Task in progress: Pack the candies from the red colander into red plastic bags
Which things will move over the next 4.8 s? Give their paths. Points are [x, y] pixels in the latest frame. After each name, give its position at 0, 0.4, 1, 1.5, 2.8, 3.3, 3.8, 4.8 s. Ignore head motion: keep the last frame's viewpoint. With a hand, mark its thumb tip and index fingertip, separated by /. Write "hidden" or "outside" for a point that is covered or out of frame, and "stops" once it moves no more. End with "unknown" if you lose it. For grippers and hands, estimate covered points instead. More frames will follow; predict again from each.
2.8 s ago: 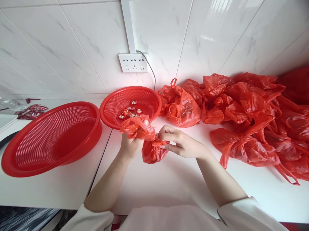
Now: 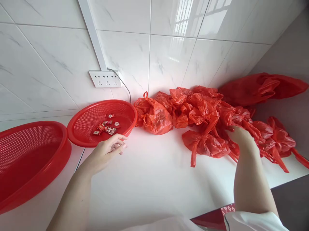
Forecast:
knotted red plastic bag: [240, 128] [239, 134] stops
red plastic bag with loose handles: [205, 108] [207, 108] [138, 143] [131, 141] hidden [138, 154] [136, 161] [128, 166]
left hand: [126, 145]/[127, 142] [124, 145]/[125, 144] [124, 144]/[123, 125] [138, 159]/[124, 125] [143, 172]/[149, 169] [129, 159]/[131, 154] [124, 167]/[127, 153] [113, 143]/[122, 148]
right hand: [224, 127]/[223, 125] [206, 110]/[203, 108] [165, 127]/[163, 120] [143, 142]/[144, 115] unknown

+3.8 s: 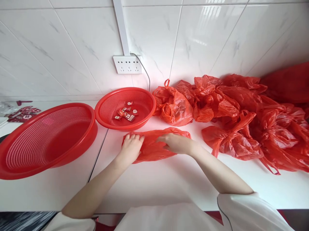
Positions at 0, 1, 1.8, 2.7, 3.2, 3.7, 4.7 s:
red plastic bag with loose handles: [154, 145] [147, 147] stops
smaller red colander: [126, 109] [126, 109] [129, 100] [152, 98] [123, 93] [123, 93] [130, 94]
small dark red candy with white label: hidden hidden [131, 125] [145, 131] [150, 136] [141, 144] [141, 144]
small orange-red candy: hidden hidden [146, 122] [146, 122] [146, 122] [146, 122] [150, 128]
left hand: [140, 149]/[144, 138] [132, 126]/[140, 132] [137, 134]/[140, 133] [145, 140]/[144, 133] [136, 133]/[138, 126] [135, 133]/[137, 125] [137, 134]/[140, 128]
right hand: [162, 144]/[156, 144] [163, 139]/[156, 131] [157, 127]/[152, 123] [145, 134]/[142, 123] [152, 139]/[146, 137] [147, 138]/[143, 140] [150, 132]/[153, 133]

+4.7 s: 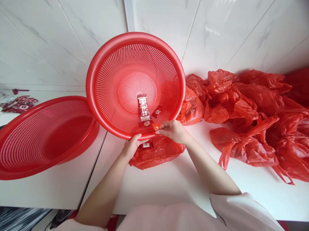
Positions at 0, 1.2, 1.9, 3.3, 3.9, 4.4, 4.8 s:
smaller red colander: [136, 87] [145, 82] [121, 79] [142, 78] [124, 77] [145, 81] [165, 84]
long red and white snack packet: [143, 107] [143, 107] [143, 107] [156, 123] [157, 152] stops
red candy with round white logo: [147, 123] [150, 124] [155, 143] hidden [149, 138] hidden hidden
gold-edged red candy: hidden hidden hidden [143, 114] [143, 114] [143, 114] [152, 131]
left hand: [142, 133]/[145, 126] [143, 135]/[147, 130] [136, 131]/[138, 125] [142, 134]/[145, 129] [137, 131]/[137, 123] unknown
right hand: [157, 132]/[160, 133] [152, 133]/[149, 124] [159, 145]/[158, 144] [164, 121]/[163, 124] [160, 139]/[157, 140] [155, 128]/[154, 119] [156, 133]/[153, 119]

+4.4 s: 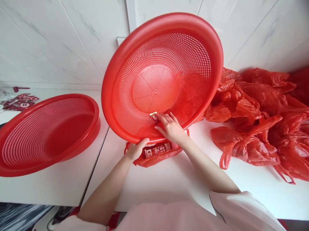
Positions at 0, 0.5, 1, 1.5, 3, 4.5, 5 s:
smaller red colander: [147, 79] [166, 82] [150, 82] [150, 81] [152, 80] [133, 91] [135, 101]
gold-edged red candy: [154, 116] [154, 129] [161, 119] [159, 122] [158, 142] stops
red candy with round white logo: hidden hidden hidden hidden [159, 125] [162, 135] [162, 135]
right hand: [156, 127]/[155, 117] [157, 131]/[154, 118] [165, 115]/[164, 112] [160, 122]/[158, 113] [161, 122]/[158, 125] [168, 124]/[164, 110] [164, 126]/[159, 114]

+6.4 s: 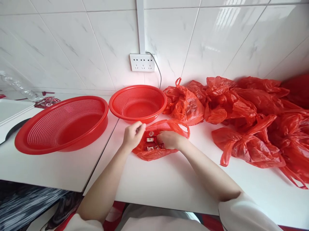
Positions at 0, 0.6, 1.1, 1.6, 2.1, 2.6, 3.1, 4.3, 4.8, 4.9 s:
long red and white snack packet: [155, 147] [160, 131] [162, 134] [163, 131] [162, 131] [163, 129] [159, 130] stops
left hand: [145, 126]/[143, 132] [158, 136]/[159, 136] [165, 142]/[167, 140] [165, 141]/[167, 139] [164, 140]/[166, 139] [157, 134]/[170, 141] [158, 136]/[164, 138] [156, 133]/[161, 139] [160, 134]/[159, 131] [162, 135]/[159, 129]
right hand: [164, 145]/[163, 146] [168, 123]/[167, 116] [163, 119]/[163, 115] [163, 125]/[163, 127] [162, 124]/[163, 127] [164, 122]/[162, 124] [162, 117]/[160, 115] [163, 121]/[158, 119] [161, 127]/[159, 124] [160, 127]/[158, 126]

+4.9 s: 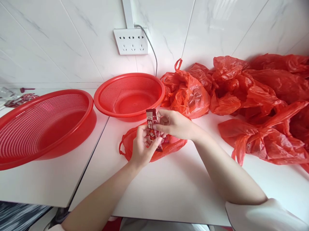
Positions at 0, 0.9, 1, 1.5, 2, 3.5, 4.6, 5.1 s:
long red and white snack packet: [154, 130] [152, 135] [152, 135] [154, 120] [155, 120] [152, 121] [156, 127] [156, 128]
left hand: [160, 137]/[155, 128] [149, 131]/[156, 133] [149, 132]/[155, 132] [157, 134]/[153, 127] [145, 129]/[152, 127] [148, 129]/[148, 121] [146, 127]/[151, 124] [146, 127]/[150, 124]
right hand: [156, 127]/[154, 125] [154, 129]/[151, 131] [154, 129]/[152, 131] [157, 118]/[155, 119] [158, 119]/[157, 119] [157, 120]/[157, 121] [163, 128]/[159, 129] [164, 129]/[158, 128]

